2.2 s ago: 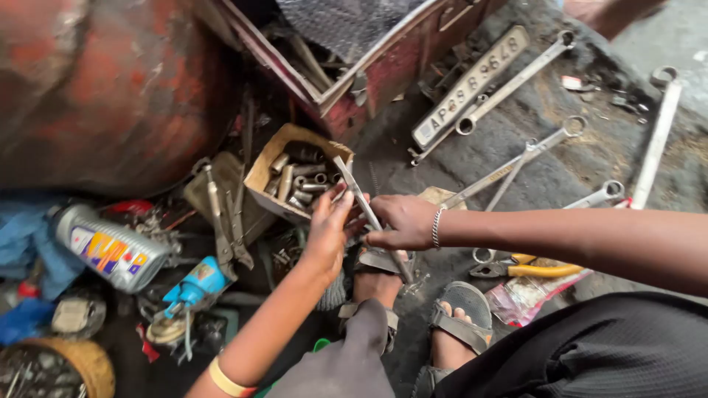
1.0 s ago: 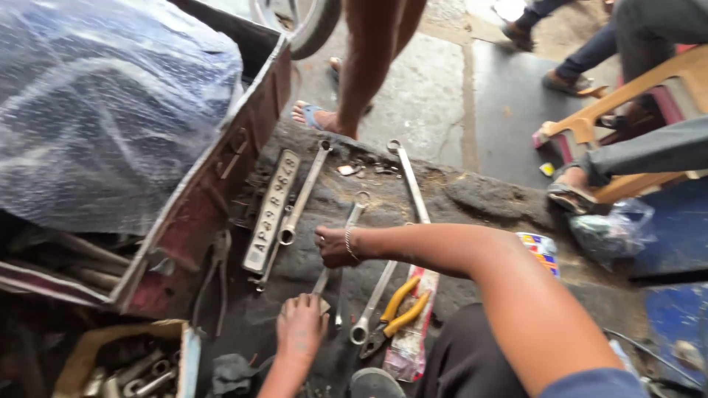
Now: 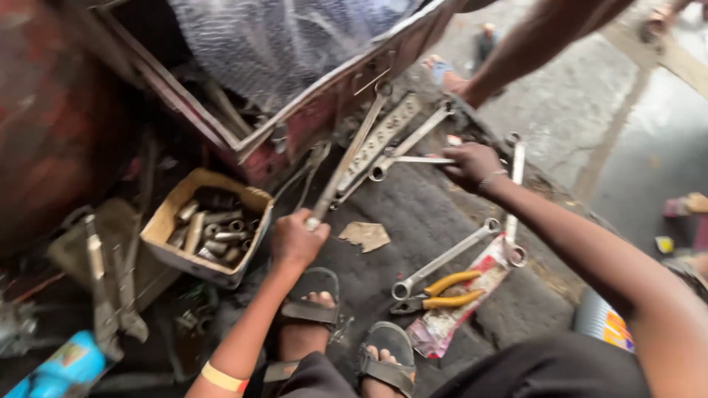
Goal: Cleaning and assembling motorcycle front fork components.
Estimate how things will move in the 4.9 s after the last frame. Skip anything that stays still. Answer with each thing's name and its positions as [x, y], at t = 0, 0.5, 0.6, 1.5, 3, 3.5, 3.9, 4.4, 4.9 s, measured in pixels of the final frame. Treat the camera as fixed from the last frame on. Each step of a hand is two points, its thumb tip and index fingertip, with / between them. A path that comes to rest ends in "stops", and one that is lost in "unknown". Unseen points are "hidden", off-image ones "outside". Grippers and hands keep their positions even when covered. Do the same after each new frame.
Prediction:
long tarnished ring spanner: [352, 153] [347, 197] [335, 196] [308, 150] hidden [329, 144] stops
short offset ring spanner: [426, 160] [353, 140] [344, 130] [310, 138] hidden hidden [336, 153] stops
long steel ring spanner: [415, 137] [415, 137] [415, 137] [415, 137] [347, 139] [328, 158] [334, 164] stops
long steel ring spanner: [446, 258] [446, 258] [446, 258] [446, 258] [446, 258] [446, 258] [447, 250] [391, 179] [341, 134]
left hand: [327, 228]/[318, 226] [301, 226]/[305, 224] [302, 228]/[305, 226] [295, 235]/[292, 210] [302, 184]/[306, 161] [335, 229]/[317, 199] [406, 301]/[404, 284] [343, 218]/[345, 211] [299, 197]/[300, 175]
right hand: [439, 164]/[443, 161] [366, 156]/[372, 157] [356, 151]/[368, 166] [339, 140]/[332, 127] [359, 145]/[344, 135] [334, 148]/[327, 142] [475, 244]/[460, 231] [414, 177]/[406, 166] [383, 134]/[368, 128]

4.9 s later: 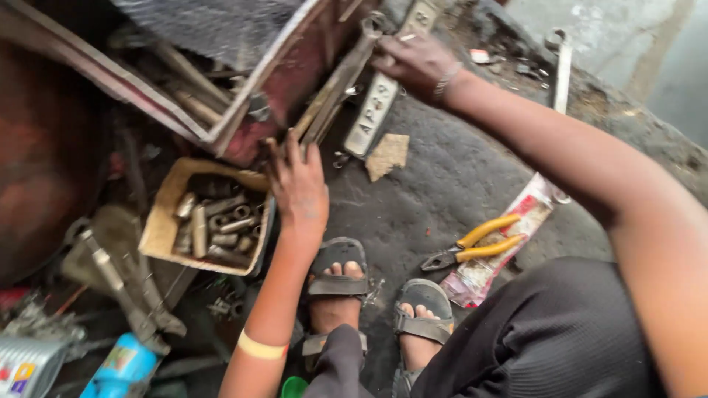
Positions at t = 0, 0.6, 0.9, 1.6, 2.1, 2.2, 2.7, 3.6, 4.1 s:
long steel ring spanner: [343, 83] [363, 113] stops
large steel ring spanner: [562, 91] [566, 106] [546, 114] [357, 114] [354, 101] [351, 104] [367, 74] stops
yellow-handled pliers: [473, 244] [473, 244] [473, 244] [473, 244] [473, 244] [473, 244] [470, 197] [336, 112] [336, 112]
left hand: [307, 169]/[303, 143] [432, 212]/[426, 198] [471, 227]/[457, 203] [337, 203]/[328, 180] [325, 172]/[324, 165] [327, 178]/[324, 163] [362, 219]/[353, 211] [325, 94]/[282, 21] [316, 86]/[293, 28]
right hand: [395, 69]/[375, 64] [547, 149]/[578, 129] [509, 143]/[511, 150] [346, 96]/[356, 104] [417, 139]/[415, 125] [460, 213]/[455, 190] [467, 221]/[454, 210] [466, 47]/[458, 42] [540, 83]/[540, 72]

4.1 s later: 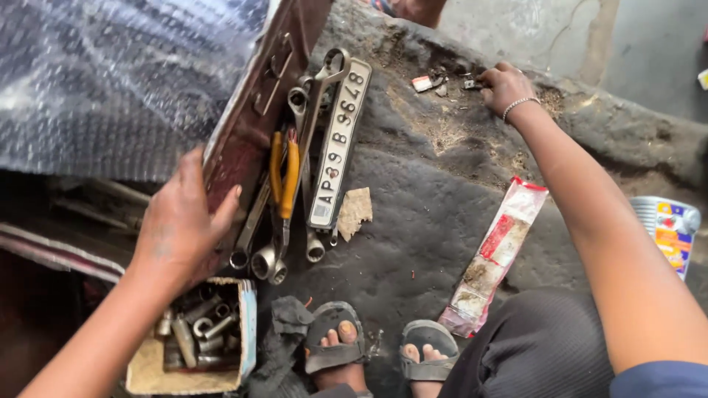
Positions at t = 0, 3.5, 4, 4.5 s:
right hand: [483, 92]/[481, 80] outside unknown

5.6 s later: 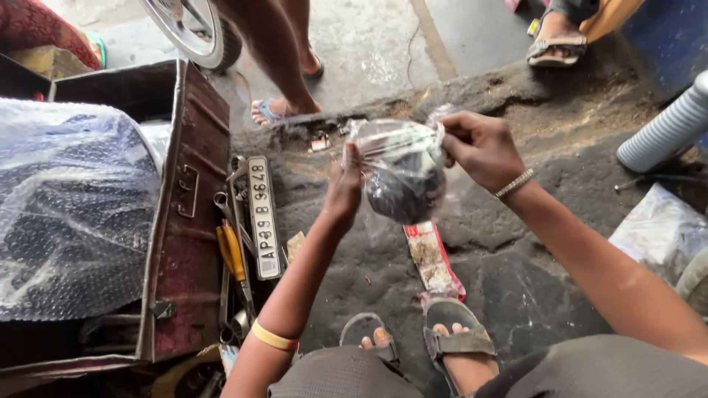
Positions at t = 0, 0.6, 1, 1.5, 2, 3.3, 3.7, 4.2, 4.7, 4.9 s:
clear plastic bag of rags: [400, 171] [413, 161] [421, 201] [373, 197] [423, 84] outside stops
pale green striped rag: [412, 142] [438, 133] [478, 176] [634, 103] [532, 290] hidden hidden hidden hidden hidden
left hand: [349, 142]/[378, 138] [372, 146]/[406, 139] [412, 235]/[427, 170] [365, 223]/[372, 200] [423, 117]/[424, 113] unknown
right hand: [436, 143]/[427, 129] [458, 150]/[465, 111] [477, 202]/[484, 184] [571, 162]/[573, 154] [516, 310]/[531, 294] unknown

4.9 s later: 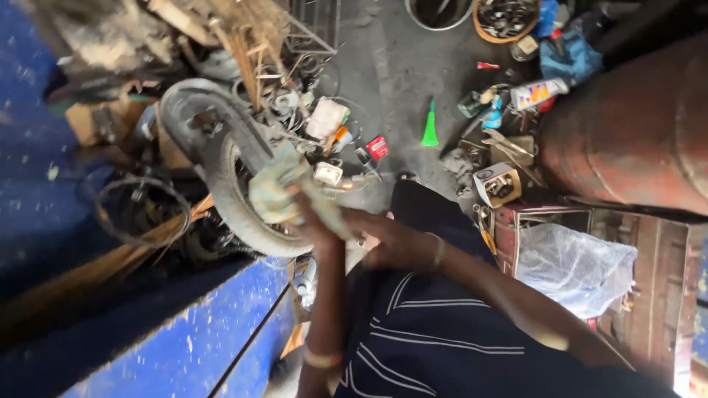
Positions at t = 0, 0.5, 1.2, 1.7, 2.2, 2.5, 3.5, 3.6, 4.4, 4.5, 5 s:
pale green striped rag: [290, 190] [432, 109] outside outside outside [450, 2] [421, 2] outside outside outside outside
left hand: [309, 194]/[299, 191] [448, 101]/[447, 94] outside outside outside outside outside outside outside outside outside
right hand: [367, 243]/[345, 210] [425, 122]/[418, 84] outside outside outside outside/[448, 3] outside/[418, 4] outside outside outside outside

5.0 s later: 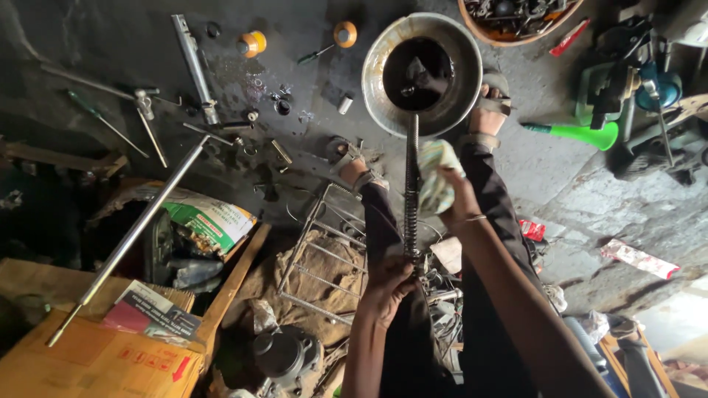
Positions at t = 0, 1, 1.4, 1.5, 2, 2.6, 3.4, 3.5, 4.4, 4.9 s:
pale green striped rag: [437, 177] [458, 246] [542, 237] [527, 225] [438, 156] outside outside outside hidden hidden
long fork coil spring: [412, 193] [329, 245] [238, 290] [206, 299] [60, 270] outside outside outside hidden hidden
left hand: [411, 267]/[411, 262] [344, 315]/[351, 311] [257, 376]/[267, 367] [235, 382]/[244, 375] [99, 319]/[120, 323] outside outside outside outside unknown
right hand: [445, 176]/[433, 169] [460, 229]/[446, 207] [538, 239]/[520, 239] [562, 300]/[539, 287] [608, 284]/[565, 240] outside outside outside unknown

